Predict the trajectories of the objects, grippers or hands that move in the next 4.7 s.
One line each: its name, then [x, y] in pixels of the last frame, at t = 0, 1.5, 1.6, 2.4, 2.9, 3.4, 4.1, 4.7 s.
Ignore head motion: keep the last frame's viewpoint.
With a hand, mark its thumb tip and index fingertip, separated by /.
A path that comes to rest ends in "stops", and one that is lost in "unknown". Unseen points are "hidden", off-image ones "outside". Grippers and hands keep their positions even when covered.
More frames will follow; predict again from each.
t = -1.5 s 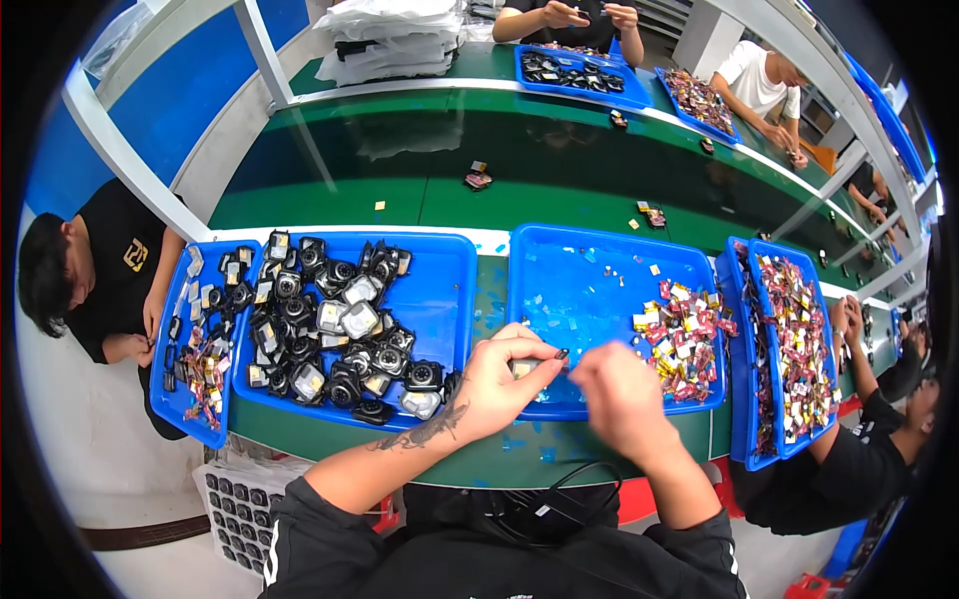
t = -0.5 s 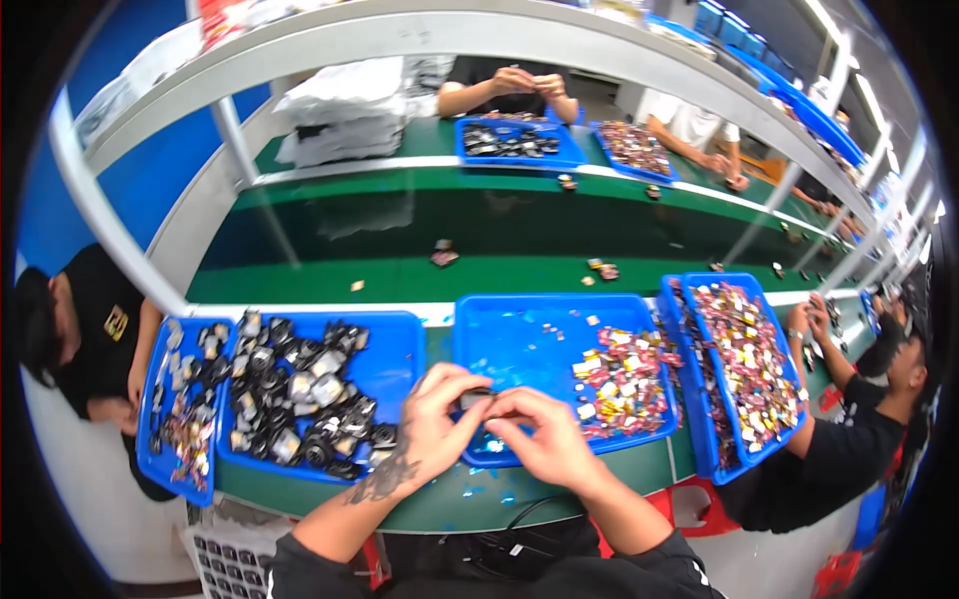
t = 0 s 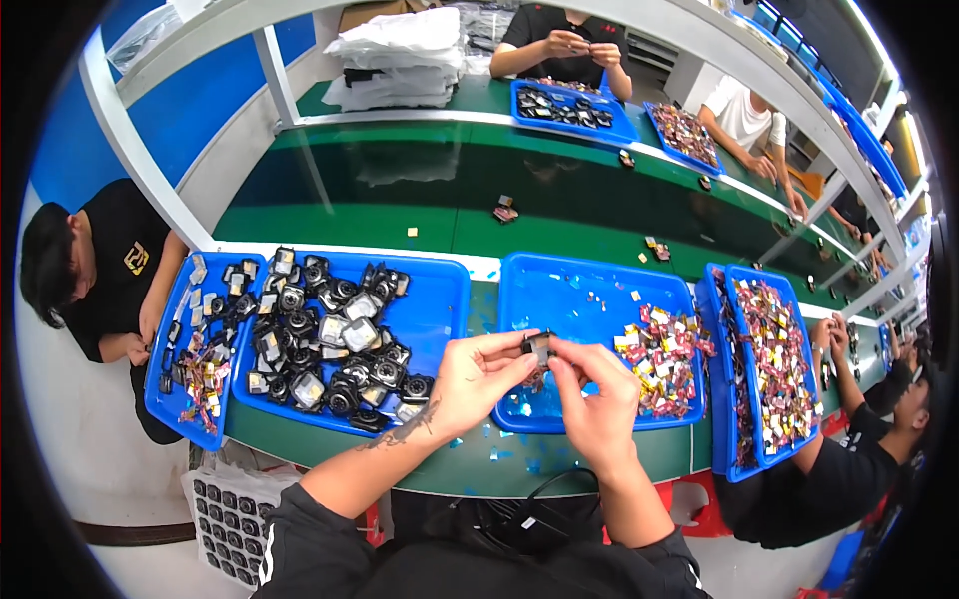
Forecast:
black plastic camera housing: [536, 346] [576, 357] [573, 360] [568, 367] [563, 365] [547, 366] [605, 241] [605, 241]
red circuit board with battery: [535, 377] [584, 384] [585, 389] [571, 375] [566, 368] [551, 369] [610, 246] [610, 246]
black plastic camera housing: [418, 386] [418, 386] [418, 386] [418, 386] [418, 386] [418, 386] [443, 337] [533, 347]
left hand: [534, 358]/[540, 332] [536, 375]/[553, 348] [542, 391]/[568, 371] [554, 394]/[564, 381] [552, 398]/[553, 354] [544, 390]/[544, 344] [432, 337]/[448, 329] [533, 354]/[538, 319]
right hand: [556, 363]/[556, 346] [557, 402]/[574, 376] [565, 391]/[574, 367] [571, 396]/[583, 371] [565, 392]/[591, 352] [553, 389]/[567, 350] [593, 229]/[595, 220] [627, 368]/[630, 360]

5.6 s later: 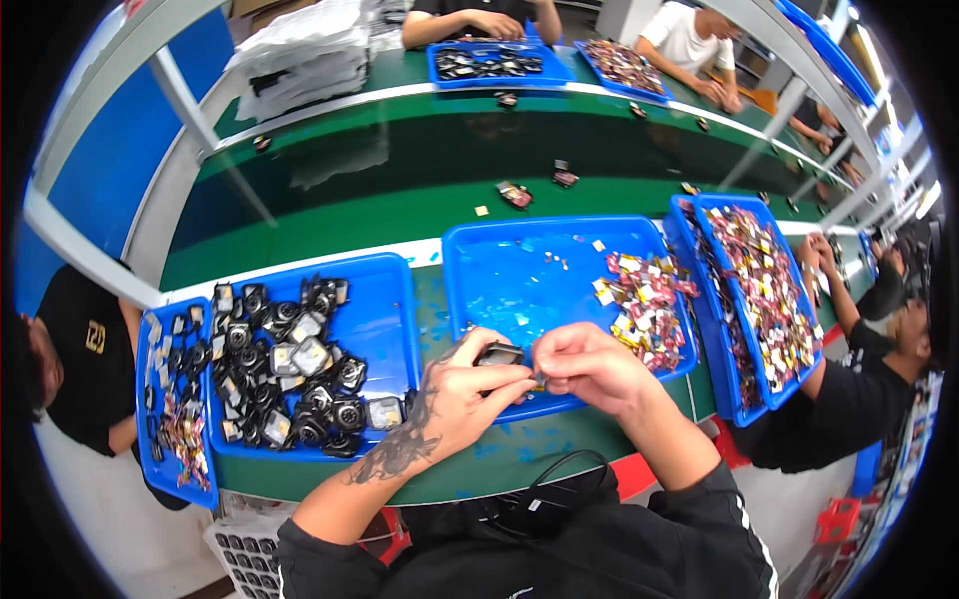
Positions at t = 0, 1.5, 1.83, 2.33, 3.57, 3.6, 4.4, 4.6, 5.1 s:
black plastic camera housing: [499, 356] [519, 334] [527, 347] [501, 325] [513, 365] [511, 365] [517, 355] [516, 357] [529, 288]
red circuit board with battery: [535, 382] [515, 381] [516, 389] [515, 379] [541, 376] [539, 376] [529, 353] [527, 357] [534, 294]
left hand: [528, 391]/[529, 373] [515, 359]/[523, 313] [513, 367]/[527, 324] [493, 347]/[509, 318] [525, 396]/[521, 387] [526, 397]/[522, 388] [522, 379]/[506, 316] [520, 375]/[502, 314] [490, 370]/[485, 307]
right hand: [544, 359]/[538, 365] [529, 349]/[529, 342] [525, 359]/[553, 355] [518, 375]/[524, 354] [563, 373]/[561, 373] [567, 371]/[564, 369] [535, 368]/[553, 327] [533, 364]/[554, 321] [536, 298]/[542, 258]

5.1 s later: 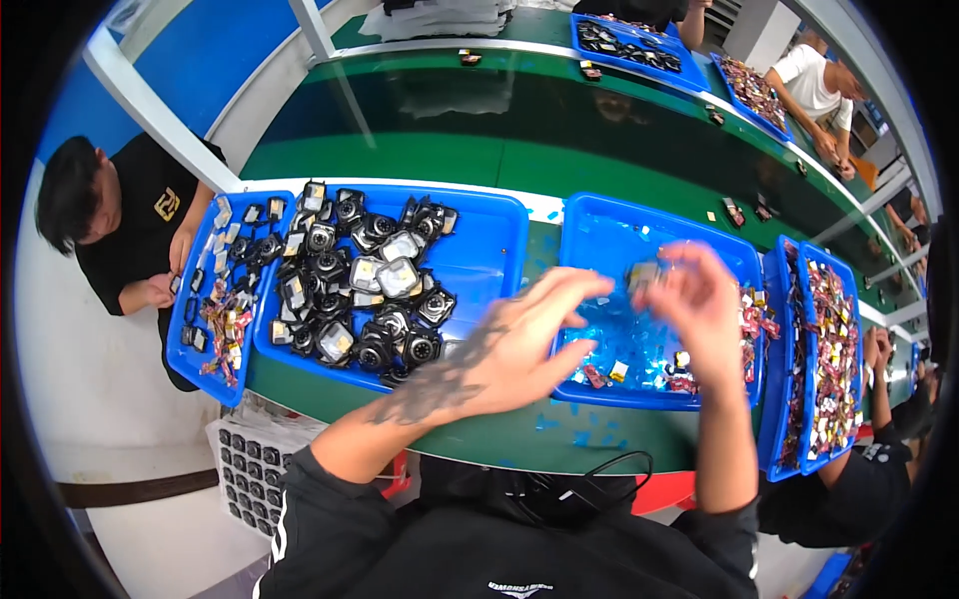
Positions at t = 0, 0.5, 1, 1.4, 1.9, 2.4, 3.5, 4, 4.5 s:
black plastic camera housing: [646, 279] [697, 190] stops
red circuit board with battery: [649, 286] [699, 196] stops
black plastic camera housing: [454, 350] [517, 317] [583, 280] [549, 284] [539, 288] [559, 311] [592, 312] [590, 305] [598, 305]
red circuit board with battery: hidden hidden hidden hidden hidden hidden [591, 354] [625, 351] [618, 350]
left hand: [587, 348]/[603, 284] [494, 349]/[494, 336] [583, 273]/[589, 252] [562, 297]/[573, 269] [562, 326]/[561, 316] [584, 341]/[590, 326] [594, 332]/[600, 289] [573, 305]/[579, 278] [581, 320]/[581, 293]
right hand: [647, 290]/[661, 253] [665, 179]/[676, 174] [592, 369]/[593, 349] [614, 328]/[614, 309] [598, 333]/[598, 327] [592, 330]/[584, 338] [602, 336]/[605, 324] [625, 336]/[626, 323] [596, 334]/[596, 320]

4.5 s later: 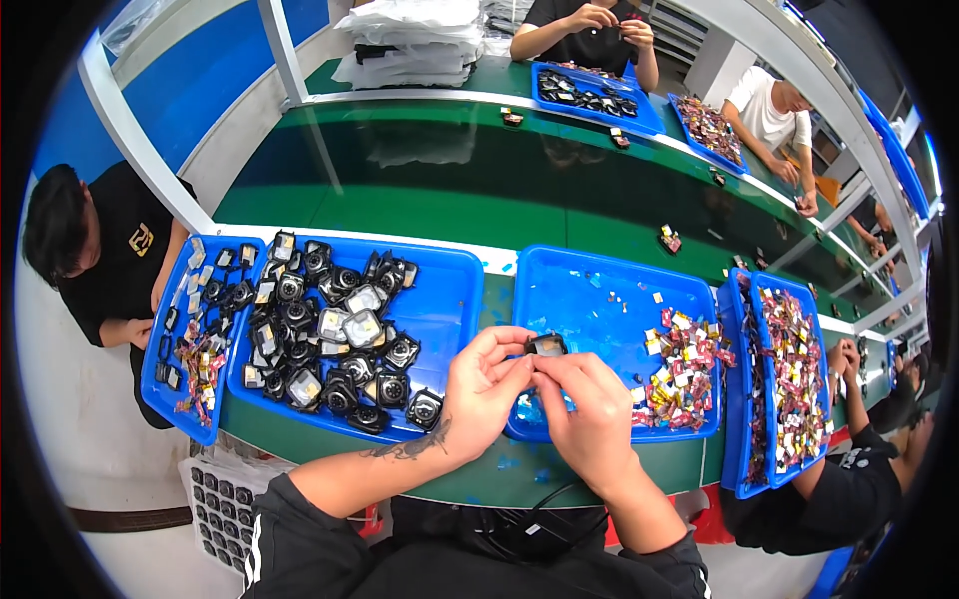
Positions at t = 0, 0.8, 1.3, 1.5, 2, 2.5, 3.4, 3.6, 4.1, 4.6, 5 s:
black plastic camera housing: [547, 347] [560, 352] [566, 364] [564, 365] [565, 359] [563, 380] [566, 364] [567, 368] [561, 316] [581, 214] [600, 226]
red circuit board with battery: [568, 389] [557, 389] [551, 404] [555, 399] [565, 384] [572, 407] [574, 386] [573, 379] [560, 324] [587, 267] [602, 231]
left hand: [530, 362]/[531, 337] [545, 374]/[550, 341] [542, 382]/[552, 352] [542, 380]/[551, 355] [545, 373]/[556, 342] [550, 402]/[567, 383] [553, 394]/[569, 358] [554, 395]/[570, 360] [524, 379]/[536, 320] unknown
right hand: [545, 374]/[544, 362] [566, 367]/[572, 363] [574, 376]/[592, 380] [568, 371]/[596, 374] [573, 390]/[582, 372] [582, 395]/[590, 393] [574, 393]/[598, 357] [571, 391]/[601, 352] [568, 325]/[576, 292] [569, 213]/[579, 197] [366, 326]/[362, 293]

